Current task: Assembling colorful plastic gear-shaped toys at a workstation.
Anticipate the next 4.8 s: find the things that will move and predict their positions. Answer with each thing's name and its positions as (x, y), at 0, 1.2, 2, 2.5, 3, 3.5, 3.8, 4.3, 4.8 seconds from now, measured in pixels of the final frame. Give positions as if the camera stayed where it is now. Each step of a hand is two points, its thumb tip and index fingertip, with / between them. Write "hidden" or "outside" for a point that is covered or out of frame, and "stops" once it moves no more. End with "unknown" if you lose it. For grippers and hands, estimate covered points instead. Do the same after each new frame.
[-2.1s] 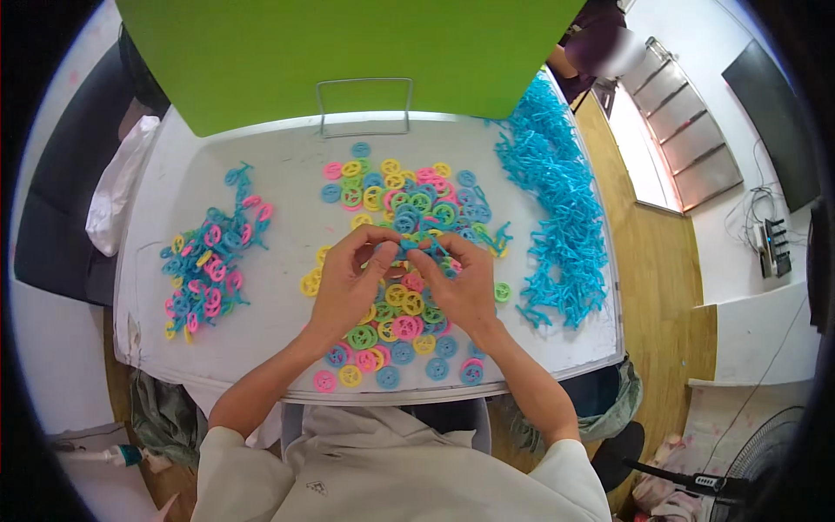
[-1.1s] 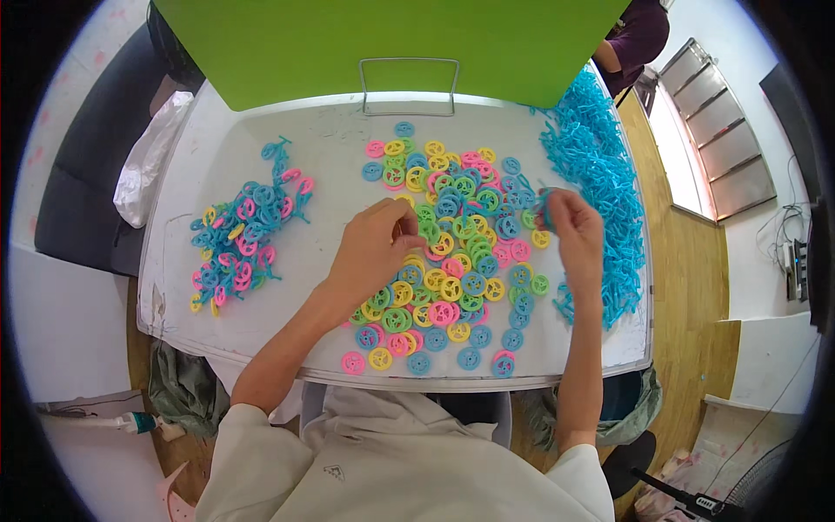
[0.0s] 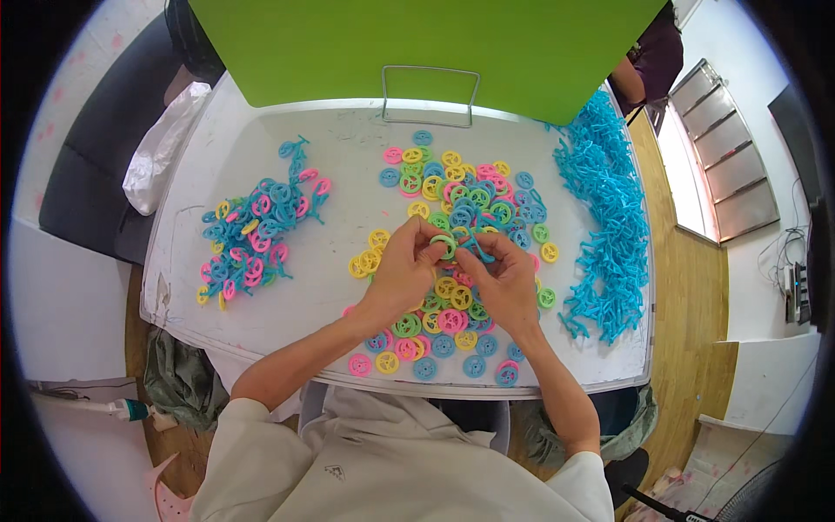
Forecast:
blue plastic toy frame: (475, 245) (477, 250) (479, 237) (477, 245) (454, 275) (485, 233) (479, 244) stops
green plastic wheel: (444, 245) (450, 239) (458, 240) (460, 240) (459, 246) hidden hidden hidden hidden
green plastic wheel: hidden hidden hidden hidden hidden (443, 229) (451, 238) stops
left hand: (440, 245)/(442, 241) (447, 241)/(447, 233) (448, 237)/(453, 229) (449, 241)/(455, 229) (451, 234)/(460, 226) (440, 233)/(438, 220) (448, 238)/(447, 235) (440, 238)/(444, 236) (440, 239)/(451, 237)
right hand: (460, 254)/(463, 240) (465, 250)/(467, 236) (472, 248)/(475, 242) (477, 253)/(477, 244) (468, 277)/(457, 254) (494, 245)/(496, 230) (494, 255)/(486, 242) (483, 261)/(481, 247) (484, 254)/(483, 250)

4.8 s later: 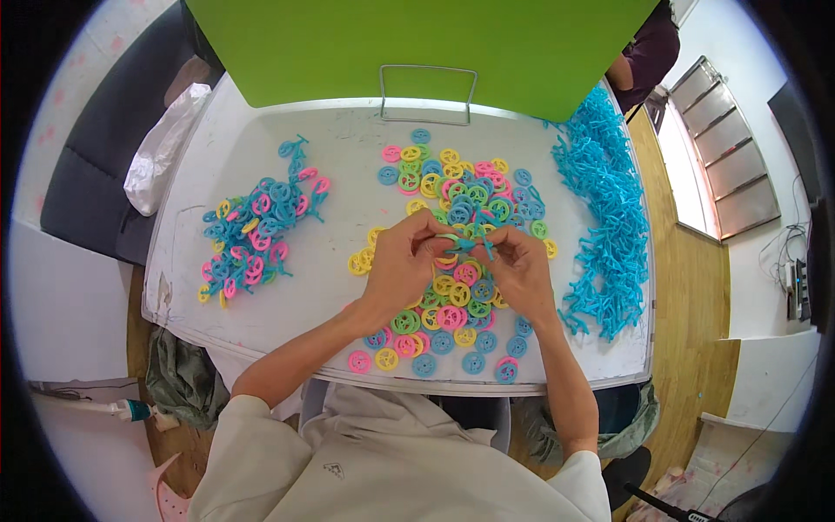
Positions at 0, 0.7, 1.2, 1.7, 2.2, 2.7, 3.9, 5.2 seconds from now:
blue plastic toy frame: (472, 244) (474, 235) (474, 237) (353, 165) (292, 188) stops
green plastic wheel: hidden hidden hidden (366, 188) (302, 196) stops
green plastic wheel: (447, 241) (458, 239) (448, 239) (323, 171) (277, 179) stops
blue plastic toy frame: hidden hidden hidden (593, 245) (584, 211) (493, 221) (477, 231) (470, 236)
green plastic wheel: hidden hidden hidden hidden hidden (442, 217) (448, 240) (458, 239)
left hand: (437, 237)/(448, 235) (437, 240)/(458, 224) (449, 238)/(459, 230) (337, 156)/(349, 158) (407, 218)/(412, 202) (442, 216)/(445, 208) (449, 244)/(452, 234) (447, 237)/(460, 224)
right hand: (482, 251)/(481, 247) (477, 241)/(480, 253) (474, 250)/(483, 242) (590, 251)/(595, 235) (603, 204)/(597, 198) (517, 228)/(508, 212) (467, 252)/(474, 237) (468, 247)/(472, 241)

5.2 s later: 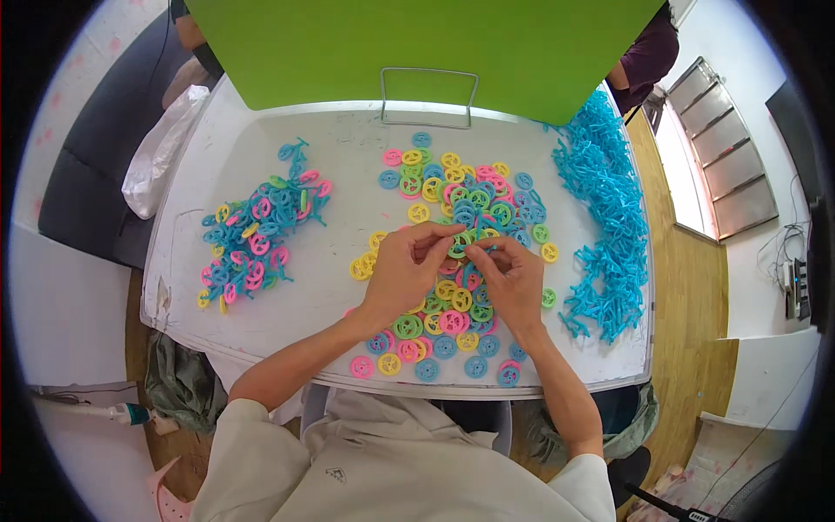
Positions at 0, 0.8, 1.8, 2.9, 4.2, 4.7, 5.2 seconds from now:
blue plastic toy frame: (472, 240) (461, 269) (489, 243) (477, 254) (473, 243) (360, 174) (304, 219)
green plastic wheel: (461, 243) (459, 240) hidden hidden hidden (358, 191) (298, 237)
green plastic wheel: hidden hidden (404, 185) (443, 241) (451, 243) (331, 174) (292, 201)
left hand: (450, 241)/(463, 228) (446, 239)/(455, 226) (405, 189)/(405, 169) (442, 244)/(446, 238) (451, 243)/(465, 223) (348, 174)/(355, 162) (425, 229)/(433, 212)
right hand: (470, 251)/(474, 245) (464, 251)/(468, 251) (479, 254)/(487, 239) (481, 259)/(481, 247) (477, 252)/(485, 239) (583, 254)/(588, 240) (595, 223)/(599, 215)

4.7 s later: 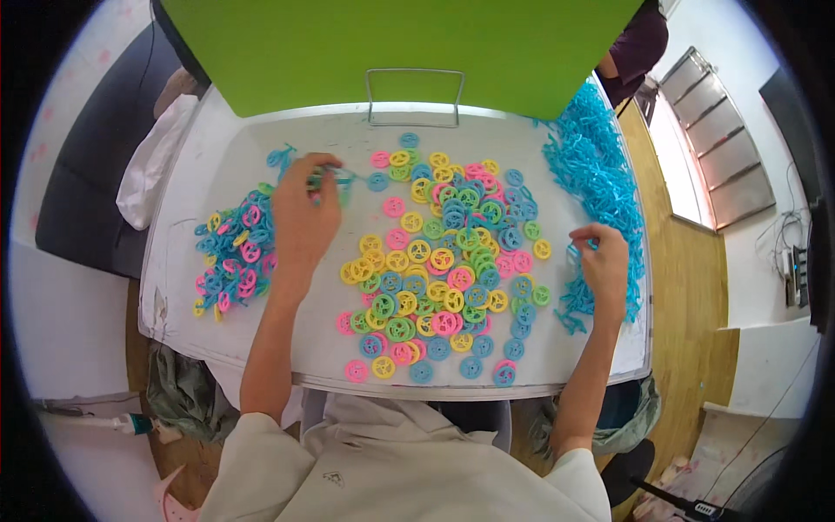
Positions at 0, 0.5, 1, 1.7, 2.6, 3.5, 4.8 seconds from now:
blue plastic toy frame: (344, 179) (291, 226) stops
green plastic wheel: (343, 196) (285, 244) stops
green plastic wheel: (314, 180) (278, 209) stops
blue plastic toy frame: hidden (592, 213) (508, 216) (478, 235) (473, 231) (458, 243) (474, 234)
left hand: (332, 179)/(338, 167) (412, 231)/(420, 213) (439, 227)/(440, 219) (442, 231)/(446, 227) (435, 239)/(438, 227) (437, 239)/(446, 225) (443, 191)/(438, 176)
right hand: (575, 249)/(580, 234) (586, 217)/(590, 208) (516, 222)/(519, 214) (467, 257)/(483, 247) (463, 250)/(465, 232) (460, 247)/(464, 242) (476, 244)/(484, 234)

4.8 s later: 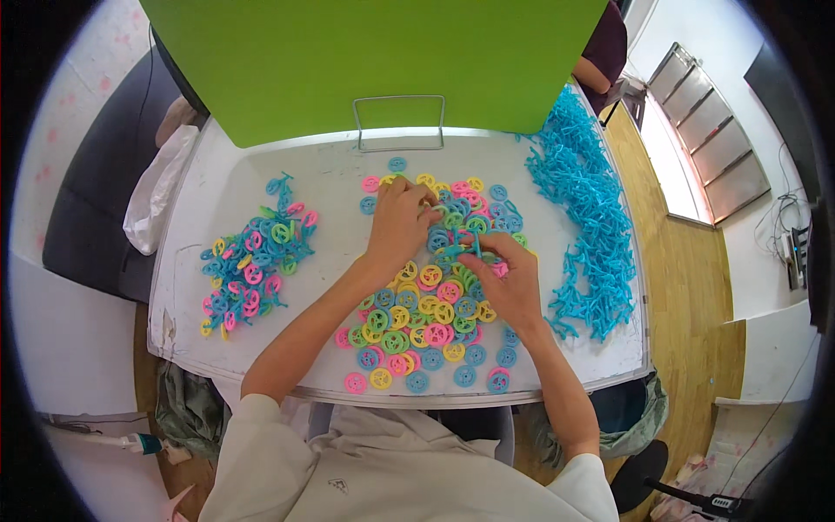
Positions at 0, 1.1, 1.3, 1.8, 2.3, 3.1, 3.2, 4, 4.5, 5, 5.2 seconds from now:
blue plastic toy frame: (465, 248) (466, 249) (460, 258) (462, 263) (473, 245) (478, 244) (475, 249) (319, 211) (281, 249) stops
green plastic wheel: hidden (436, 250) (433, 250) (438, 256) (449, 250) (451, 250) (449, 249) (324, 247) (261, 247) stops
blue plastic toy frame: hidden hidden hidden hidden hidden hidden hidden hidden (577, 247) (565, 232) (548, 230)
left hand: (435, 209)/(430, 195) (438, 250)/(438, 247) (434, 251)/(431, 247) (438, 262)/(439, 256) (439, 245)/(444, 238) (439, 249)/(442, 247) (437, 247)/(438, 245) (314, 195)/(317, 192) (400, 234)/(403, 220) (431, 249)/(430, 227) (439, 248)/(436, 237)
right hand: (467, 257)/(473, 248) (475, 259)/(474, 250) (478, 266)/(470, 258) (466, 268)/(474, 263) (468, 258)/(471, 252) (469, 255)/(476, 258) (469, 254)/(478, 255) (551, 233)/(564, 221) (566, 245)/(566, 234) (576, 216)/(580, 208) (566, 216)/(566, 207)

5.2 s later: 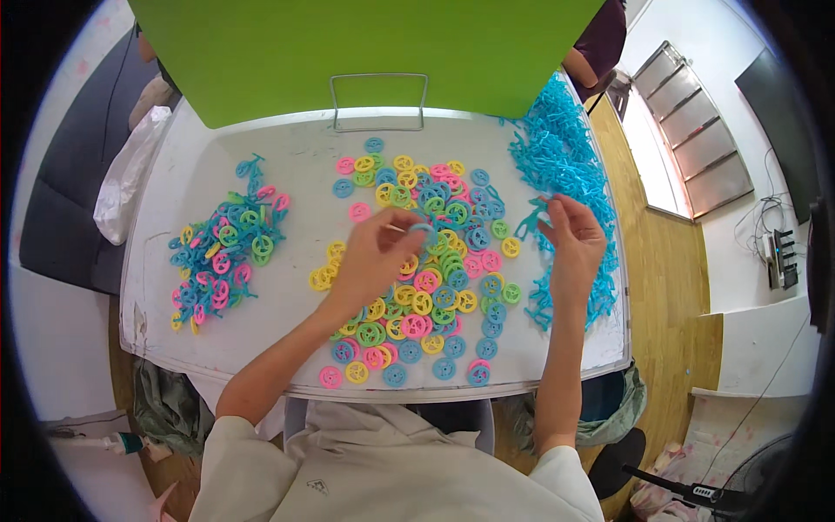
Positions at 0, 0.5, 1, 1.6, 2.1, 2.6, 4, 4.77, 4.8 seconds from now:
blue plastic toy frame: (532, 218) (456, 231) (442, 256) (455, 231) (456, 239) (457, 238) (493, 223) (450, 233) (453, 236)
blue plastic wheel: (421, 235) (427, 244) (416, 244) (428, 246) (432, 240) (439, 240) (503, 249) hidden hidden
left hand: (417, 235)/(414, 223) (431, 242)/(436, 237) (413, 247)/(424, 236) (420, 243)/(433, 221) (417, 240)/(426, 225) (420, 245)/(428, 230) (420, 253)/(419, 230) (421, 234)/(421, 234) (424, 236)/(422, 235)
right hand: (551, 204)/(551, 195) (462, 235)/(471, 216) (449, 261)/(446, 246) (452, 241)/(451, 235) (452, 249)/(455, 235) (451, 243)/(449, 242) (497, 214)/(485, 194) (443, 250)/(449, 217) (443, 250)/(449, 219)

